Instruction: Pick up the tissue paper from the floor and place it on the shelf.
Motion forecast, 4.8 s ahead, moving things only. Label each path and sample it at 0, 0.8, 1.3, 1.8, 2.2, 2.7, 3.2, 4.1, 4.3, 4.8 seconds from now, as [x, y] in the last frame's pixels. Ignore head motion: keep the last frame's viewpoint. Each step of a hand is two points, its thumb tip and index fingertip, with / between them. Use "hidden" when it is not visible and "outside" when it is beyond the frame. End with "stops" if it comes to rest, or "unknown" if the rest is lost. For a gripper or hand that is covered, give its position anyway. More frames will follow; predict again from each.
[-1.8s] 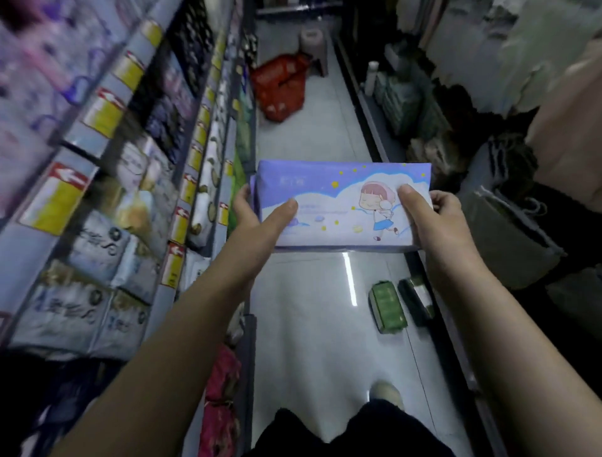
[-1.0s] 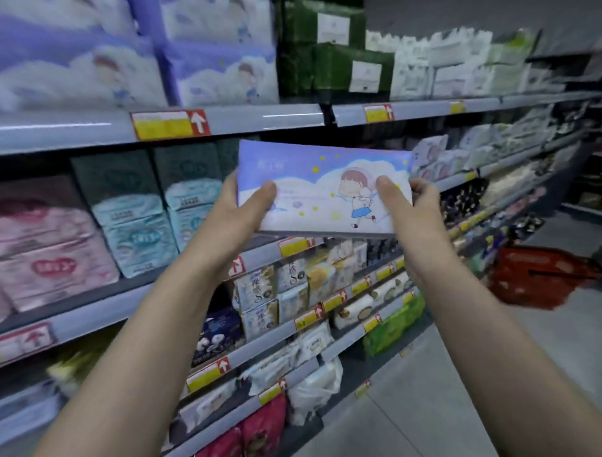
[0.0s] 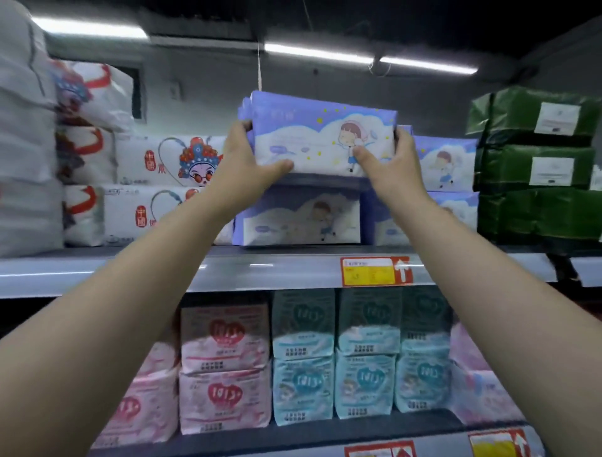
purple tissue pack with cartoon girl: [323, 138] [297, 151] [278, 150] [278, 157] stops
left hand: [288, 161]/[258, 127] [279, 206]/[256, 146] [263, 204]/[251, 143] [251, 200]/[247, 154] [367, 254]/[359, 201] outside unknown
right hand: [355, 149]/[382, 131] [338, 170]/[375, 138] [329, 179]/[358, 148] [311, 196]/[342, 150] [392, 265]/[416, 214] outside unknown

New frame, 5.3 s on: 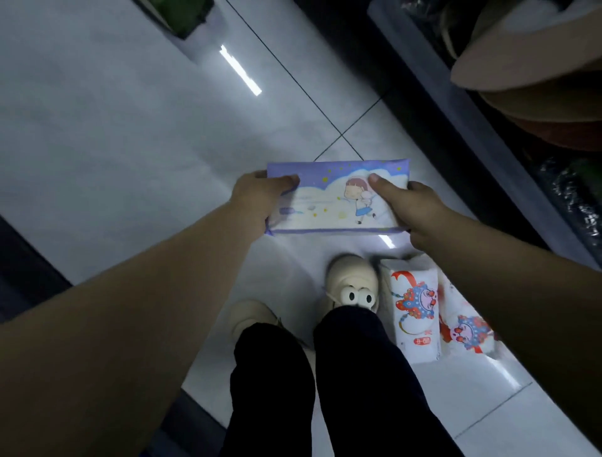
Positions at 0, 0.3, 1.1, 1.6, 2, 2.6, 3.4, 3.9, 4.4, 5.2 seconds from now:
purple tissue pack with cartoon girl: [337, 196] [193, 134] hidden hidden hidden hidden hidden hidden hidden hidden
left hand: [295, 181]/[290, 187] [27, 103]/[31, 75] unknown
right hand: [370, 176]/[377, 188] [307, 24]/[324, 72] unknown

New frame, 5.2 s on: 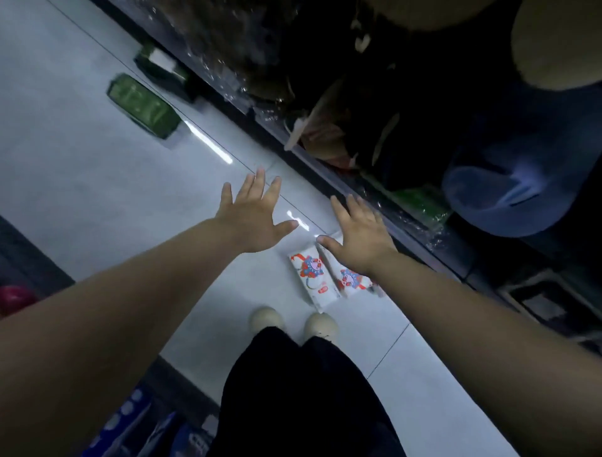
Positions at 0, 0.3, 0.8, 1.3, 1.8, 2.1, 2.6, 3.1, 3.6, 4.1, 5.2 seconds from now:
white tissue pack with opera face: [313, 278] [313, 278] [303, 268] [290, 266] [256, 266] [179, 272] hidden hidden hidden hidden hidden
left hand: [295, 218]/[277, 173] [305, 257]/[293, 230] [303, 289]/[294, 278] [271, 278]/[279, 283] [236, 264]/[229, 275] [156, 283]/[143, 285] unknown
right hand: [318, 234]/[335, 193] [329, 271]/[350, 256] [308, 290]/[312, 299] [293, 250]/[308, 241] [270, 240]/[284, 251] [214, 229]/[218, 234] unknown

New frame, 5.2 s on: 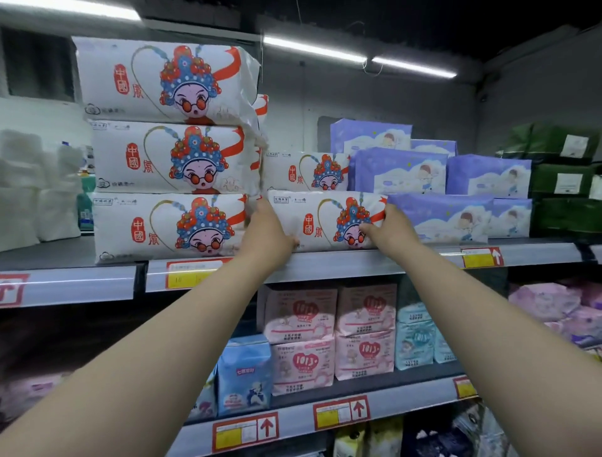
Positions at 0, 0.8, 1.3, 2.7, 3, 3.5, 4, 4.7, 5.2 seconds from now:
left hand: [296, 238]/[275, 206] [373, 349]/[357, 292] outside/[430, 409] unknown
right hand: [363, 226]/[370, 214] [394, 342]/[414, 291] outside unknown

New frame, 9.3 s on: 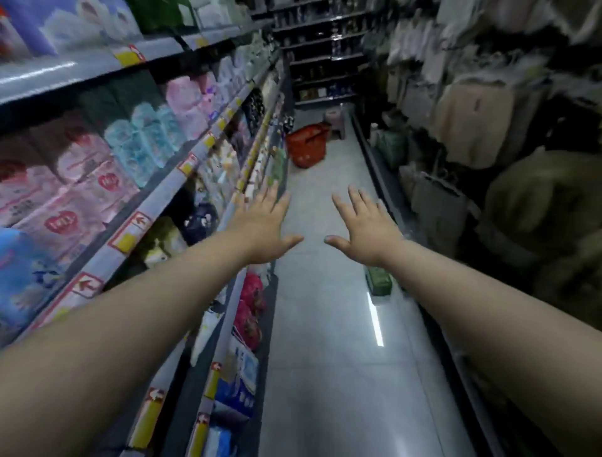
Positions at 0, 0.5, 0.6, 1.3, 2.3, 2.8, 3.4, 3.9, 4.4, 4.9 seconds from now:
white tissue pack with opera face: hidden outside outside outside outside outside [345, 406] [268, 291] [243, 177] [156, 87]
left hand: [304, 232]/[288, 184] [474, 414]/[467, 361] [495, 449]/[486, 395] outside outside outside [309, 392]/[313, 387] [237, 290]/[237, 284] [206, 190]/[190, 186] [114, 71]/[51, 81]
right hand: [323, 235]/[336, 191] [492, 425]/[514, 386] outside/[532, 426] outside outside outside [386, 394]/[380, 393] [308, 278]/[302, 276] [264, 157]/[255, 160] [205, 66]/[194, 57]

